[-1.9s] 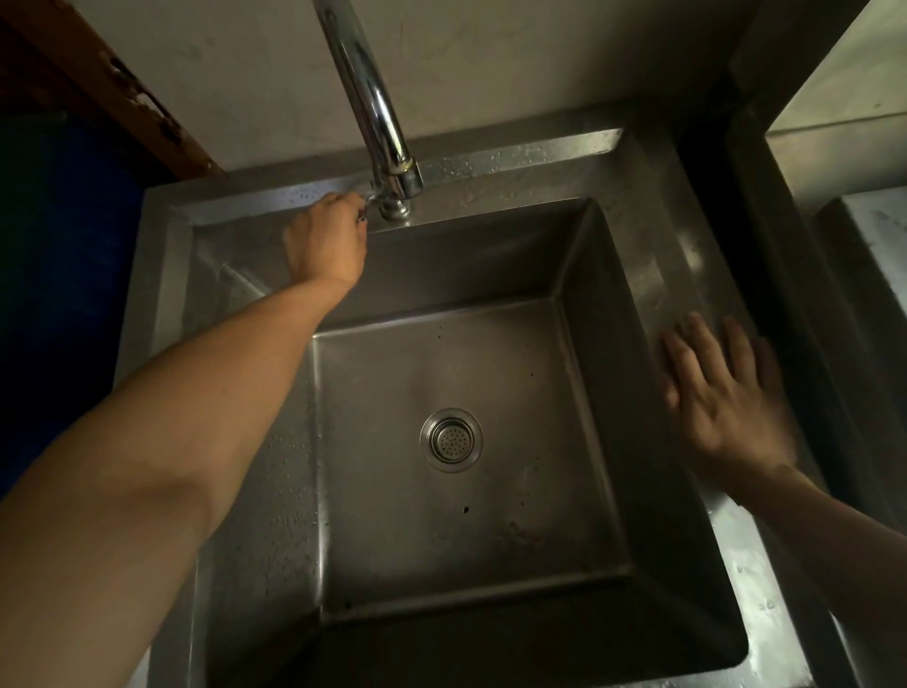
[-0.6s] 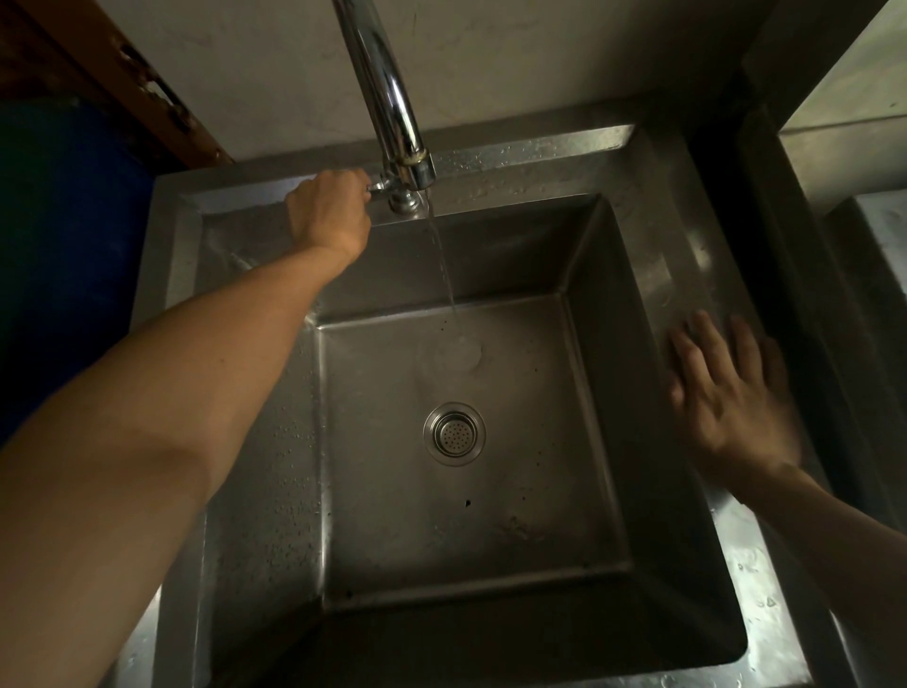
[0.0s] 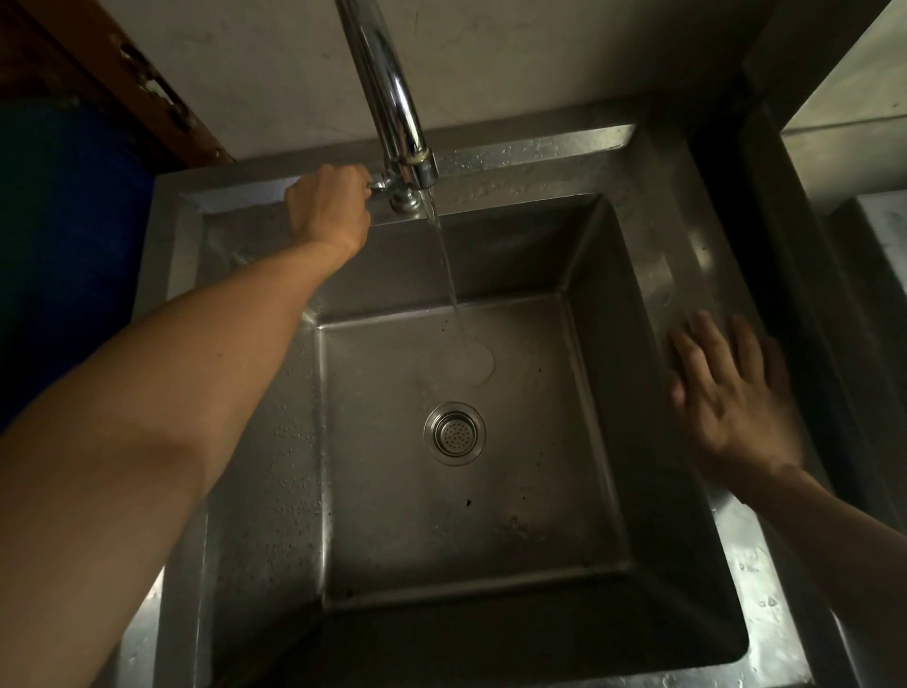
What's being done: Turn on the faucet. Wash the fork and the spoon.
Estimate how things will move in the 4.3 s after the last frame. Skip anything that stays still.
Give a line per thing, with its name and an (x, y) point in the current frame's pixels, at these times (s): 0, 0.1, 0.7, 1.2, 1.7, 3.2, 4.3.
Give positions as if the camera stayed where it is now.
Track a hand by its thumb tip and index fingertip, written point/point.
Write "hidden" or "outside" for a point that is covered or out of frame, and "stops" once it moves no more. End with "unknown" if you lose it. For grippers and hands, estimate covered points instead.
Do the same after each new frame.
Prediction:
left hand: (358, 201)/(356, 197) (357, 200)/(356, 196) (388, 211)/(362, 170) (338, 139)/outside unknown
right hand: (676, 375)/(685, 330) (676, 375)/(686, 329) (657, 369)/(681, 316) (618, 186)/outside unknown

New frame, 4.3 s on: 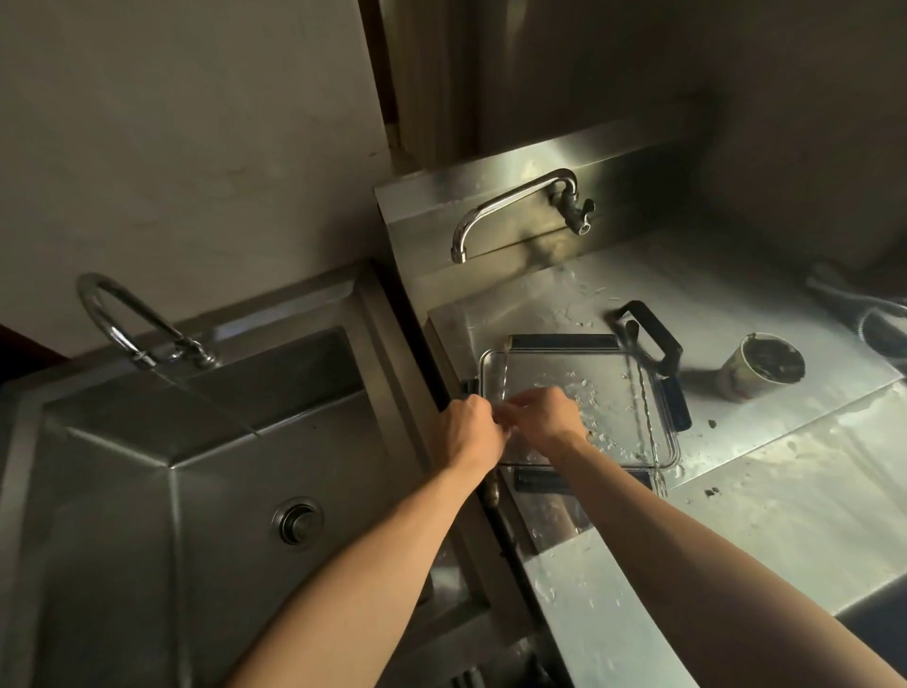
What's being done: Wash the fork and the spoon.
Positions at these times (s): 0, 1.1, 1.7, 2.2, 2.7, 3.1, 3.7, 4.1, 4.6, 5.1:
long twisted metal spoon with fork end: (497, 423) (100, 495) (165, 462) (195, 452) (179, 453) (176, 461) (170, 465) (169, 474) (158, 481) (153, 478)
left hand: (504, 422)/(494, 427) (107, 526)/(111, 506) (168, 473)/(175, 467) (199, 459)/(201, 458) (184, 459)/(188, 459) (184, 466)/(186, 467) (178, 470)/(177, 470) (186, 477)/(169, 479) (177, 483)/(159, 487) (171, 478)/(155, 480)
right hand: (494, 407)/(498, 417) (115, 426)/(116, 434) (180, 410)/(185, 424) (208, 406)/(208, 414) (195, 393)/(193, 409) (192, 392)/(196, 416) (184, 394)/(191, 414) (183, 407)/(184, 419) (174, 406)/(177, 408) (173, 390)/(176, 398)

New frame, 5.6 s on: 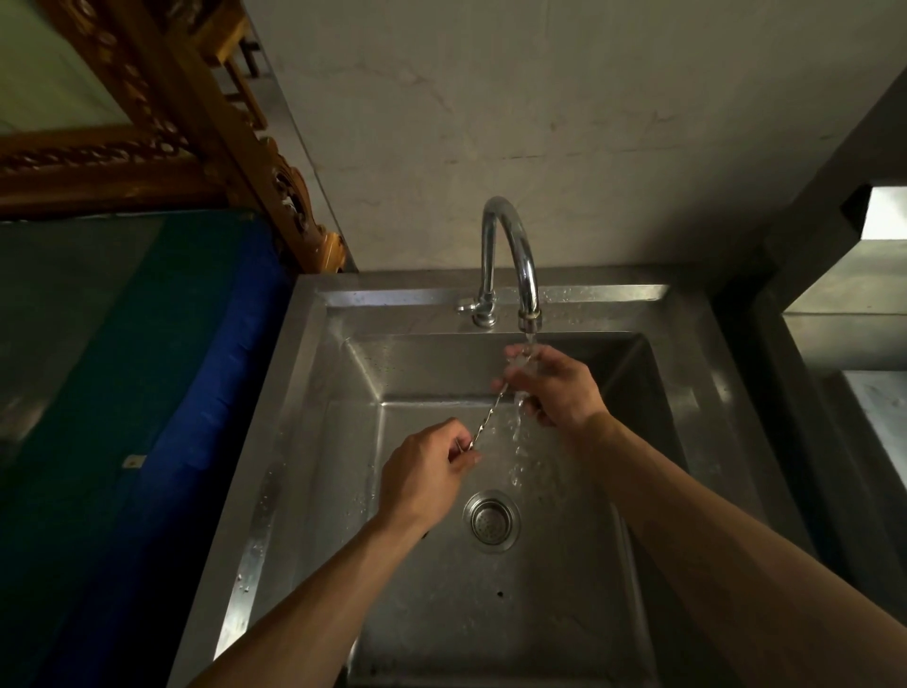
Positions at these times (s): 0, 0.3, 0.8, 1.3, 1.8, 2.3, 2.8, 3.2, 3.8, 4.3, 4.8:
long twisted metal spoon with fork end: (472, 444) (472, 442) (468, 440) (457, 439) (458, 445) (466, 444) (490, 447) (500, 438) (498, 447) (493, 461) (494, 468)
left hand: (482, 450)/(466, 447) (480, 447)/(464, 443) (472, 442)/(458, 438) (459, 440)/(449, 438) (454, 430)/(456, 423) (469, 439)/(464, 426) (497, 426)/(500, 426) (510, 414)/(512, 417) (507, 426)/(508, 432) (503, 439)/(504, 443) (504, 448)/(505, 452)
right hand: (515, 356)/(509, 360) (513, 354)/(509, 357) (522, 349)/(512, 371) (535, 358)/(533, 383) (486, 515)/(473, 491) (497, 405)/(492, 401) (508, 392)/(504, 390) (521, 368)/(516, 380) (522, 363)/(515, 391) (517, 370)/(511, 402) (524, 368)/(512, 409)

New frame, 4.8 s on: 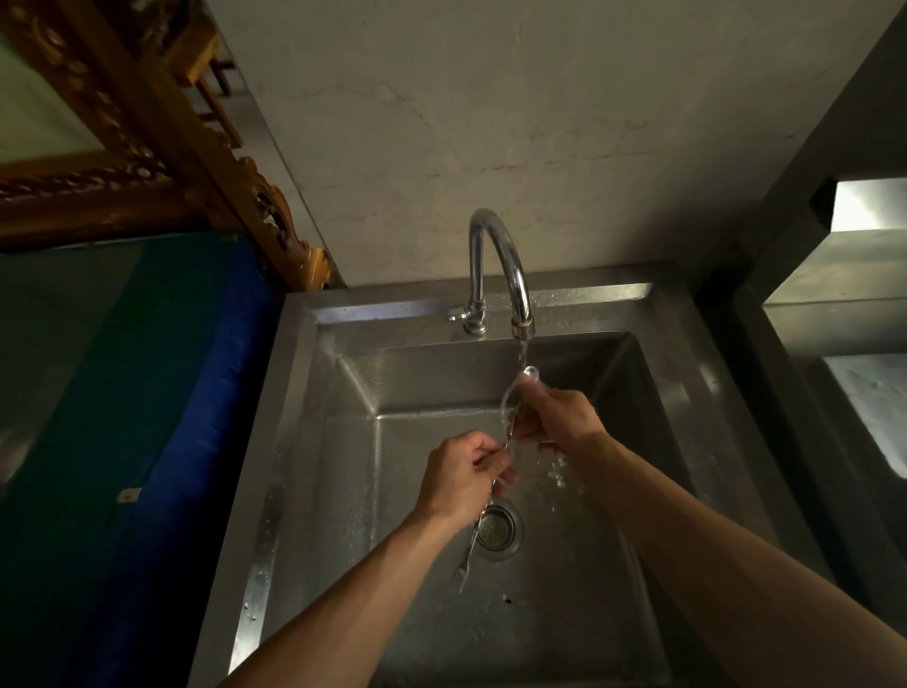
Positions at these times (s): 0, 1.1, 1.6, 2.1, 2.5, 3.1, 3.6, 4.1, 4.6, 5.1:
long twisted metal spoon with fork end: (496, 475) (492, 460) (488, 439) (481, 436) (486, 427) (531, 351) (582, 356) (608, 351) (588, 344) (524, 371)
left hand: (505, 454)/(506, 459) (508, 450)/(496, 451) (502, 429)/(494, 432) (502, 436)/(477, 437) (509, 425)/(483, 428) (549, 351)/(550, 346) (518, 382)/(518, 375) (536, 363)/(534, 370) (516, 353)/(512, 364) (511, 365)/(516, 381)
right hand: (519, 375)/(511, 416) (506, 380)/(511, 382) (518, 351)/(517, 369) (505, 364)/(498, 358) (518, 353)/(504, 354) (568, 337)/(563, 336) (657, 328)/(657, 320) (684, 328)/(679, 320) (657, 322)/(657, 316) (542, 366)/(550, 356)

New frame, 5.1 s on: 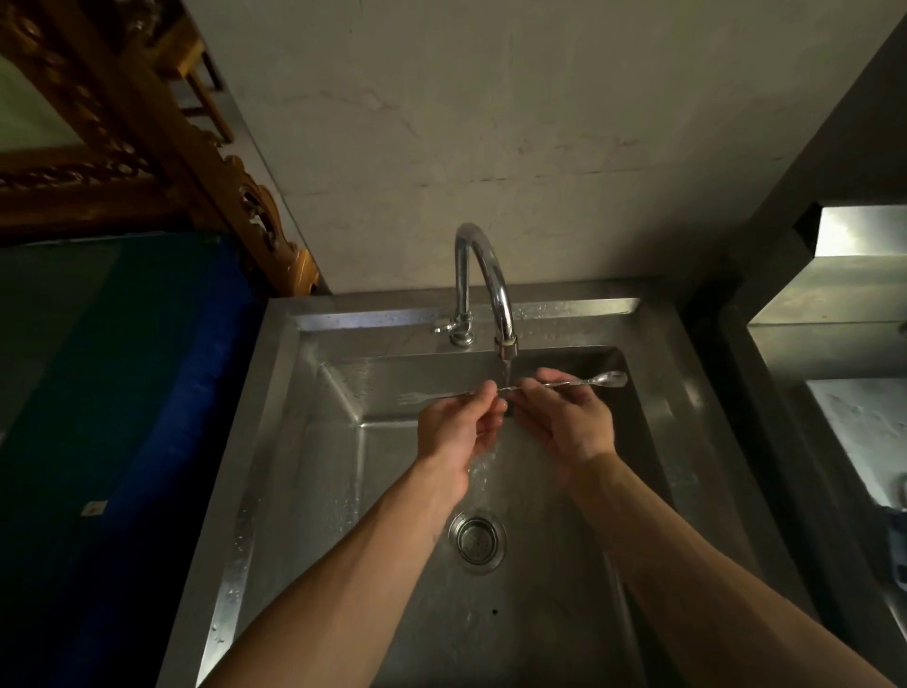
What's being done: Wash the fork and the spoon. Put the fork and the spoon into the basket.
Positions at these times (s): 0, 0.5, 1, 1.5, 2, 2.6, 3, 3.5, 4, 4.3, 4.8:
long twisted metal spoon with fork end: (507, 389) (469, 391) (449, 405) (395, 425) (397, 441) (462, 590) (474, 652) (473, 658) (481, 662) stops
left hand: (495, 383)/(499, 399) (448, 399)/(454, 404) (421, 414)/(419, 398) (362, 442)/(365, 447) (366, 456)/(370, 455) (423, 591)/(413, 586) (411, 642)/(415, 644) (422, 650)/(414, 636) (457, 566)/(437, 544) (474, 531)/(449, 472) (653, 510)/(599, 379)
right hand: (526, 385)/(534, 374) (482, 384)/(487, 376) (544, 362)/(534, 361) (499, 373)/(489, 370) (504, 399)/(499, 399) (548, 584)/(548, 588) (549, 646)/(547, 648) (545, 634)/(547, 630) (526, 562)/(538, 526) (559, 540)/(588, 462) outside

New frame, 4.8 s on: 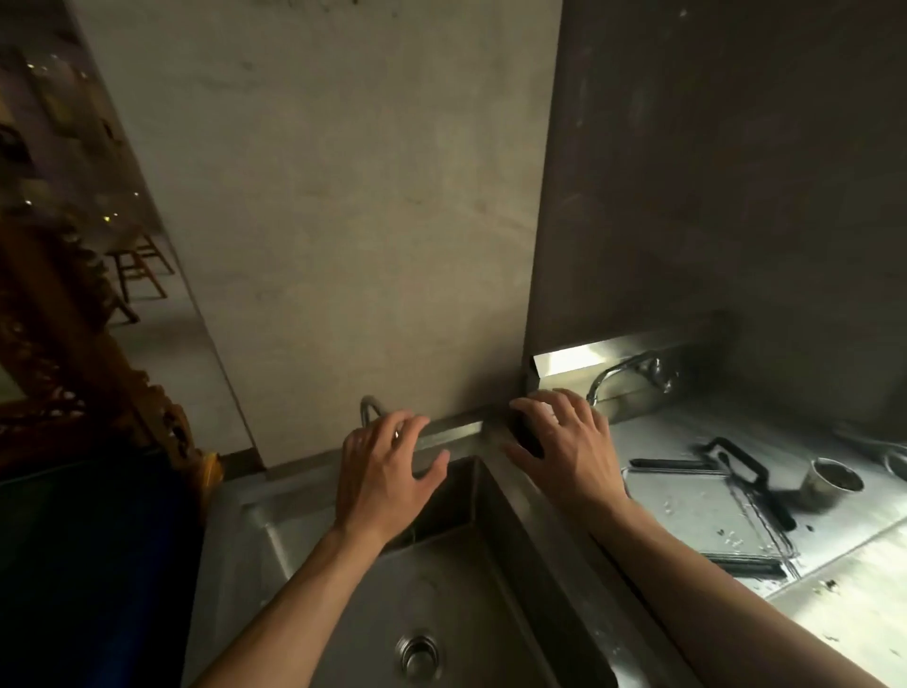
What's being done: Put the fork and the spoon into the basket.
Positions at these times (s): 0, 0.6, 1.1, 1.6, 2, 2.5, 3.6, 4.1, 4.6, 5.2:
long twisted metal spoon with fork end: (755, 515) (755, 515) (755, 515) (757, 514) (761, 516) (678, 464) (372, 545) (385, 530) stops
left hand: (443, 454)/(423, 426) (644, 429)/(624, 407) (734, 462)/(722, 450) (754, 500)/(745, 511) (760, 505)/(742, 507) (666, 462)/(660, 464) (363, 551)/(370, 553) (376, 536)/(381, 537) (374, 536)/(377, 537) (381, 533)/(385, 533)
right hand: (506, 444)/(515, 403) (715, 450)/(734, 423) (828, 506)/(840, 498) (761, 516)/(766, 523) (768, 516)/(766, 519) (683, 464)/(682, 468) (398, 512)/(397, 513) (402, 506)/(407, 505) (401, 486)/(403, 497) (403, 488)/(400, 501)

